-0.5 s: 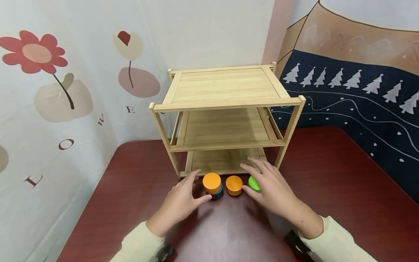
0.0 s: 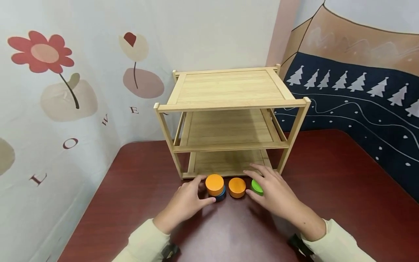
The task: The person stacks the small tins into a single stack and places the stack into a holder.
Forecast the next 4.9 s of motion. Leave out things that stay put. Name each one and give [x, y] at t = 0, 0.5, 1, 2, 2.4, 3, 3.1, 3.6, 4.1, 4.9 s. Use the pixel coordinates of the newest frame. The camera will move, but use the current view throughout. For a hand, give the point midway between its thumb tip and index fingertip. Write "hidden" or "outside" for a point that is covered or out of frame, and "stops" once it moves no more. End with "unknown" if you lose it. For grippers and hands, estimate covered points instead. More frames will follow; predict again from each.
right hand: [239, 182] [242, 184] [244, 187] [250, 189] stops

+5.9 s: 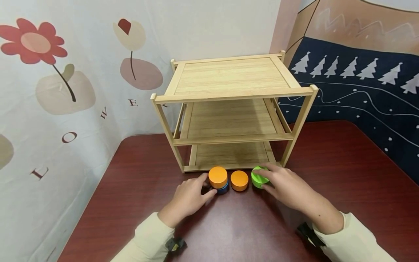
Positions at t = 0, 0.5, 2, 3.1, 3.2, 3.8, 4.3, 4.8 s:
small green tin: [260, 178] [258, 177] [246, 175] [241, 173] [240, 173] stops
right hand: [253, 180] [251, 181] [239, 178] [234, 177] [234, 177] [234, 177] [230, 176] [230, 176]

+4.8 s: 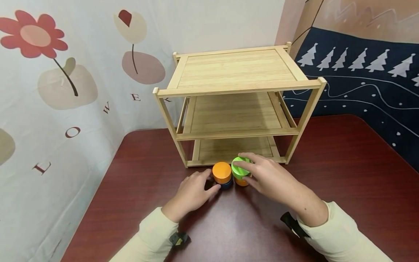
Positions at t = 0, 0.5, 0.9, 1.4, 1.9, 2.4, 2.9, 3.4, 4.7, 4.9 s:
small green tin: [241, 168] [239, 166] [240, 166] [239, 165] [235, 165] [232, 165] [227, 165] [222, 165] stops
right hand: [233, 171] [232, 170] [232, 170] [232, 169] [228, 170] [224, 169] [219, 168] [214, 169] [217, 168] [220, 167]

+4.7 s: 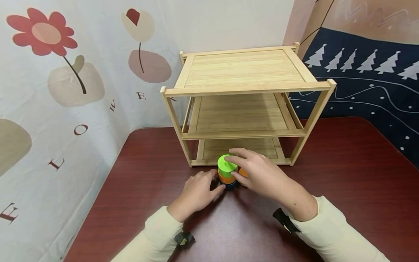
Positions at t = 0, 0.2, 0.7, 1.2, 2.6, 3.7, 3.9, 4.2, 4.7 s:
right hand: [222, 167] [225, 167] [232, 166] [236, 164] [235, 169] [235, 177] stops

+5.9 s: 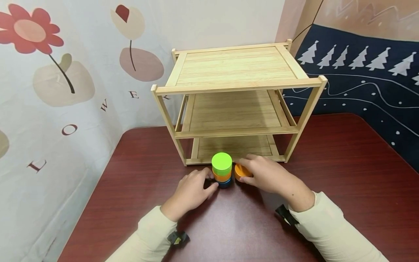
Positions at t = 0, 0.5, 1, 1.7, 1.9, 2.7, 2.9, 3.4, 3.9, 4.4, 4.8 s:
small orange tin: [243, 172] [243, 170] [243, 169] [243, 167] [243, 167] [242, 166] stops
right hand: [230, 172] [231, 170] [232, 168] [232, 166] [232, 166] stops

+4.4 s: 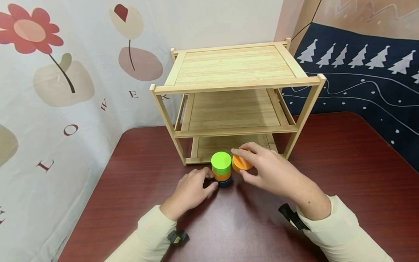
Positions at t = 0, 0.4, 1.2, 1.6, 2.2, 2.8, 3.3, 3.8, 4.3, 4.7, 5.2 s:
small orange tin: [242, 162] [242, 162] [235, 159] [231, 158] [225, 157] [220, 157] stops
right hand: [230, 162] [230, 162] [223, 160] [219, 159] [213, 157] [209, 156] [208, 156] [210, 157] [217, 155] [223, 153] [231, 148]

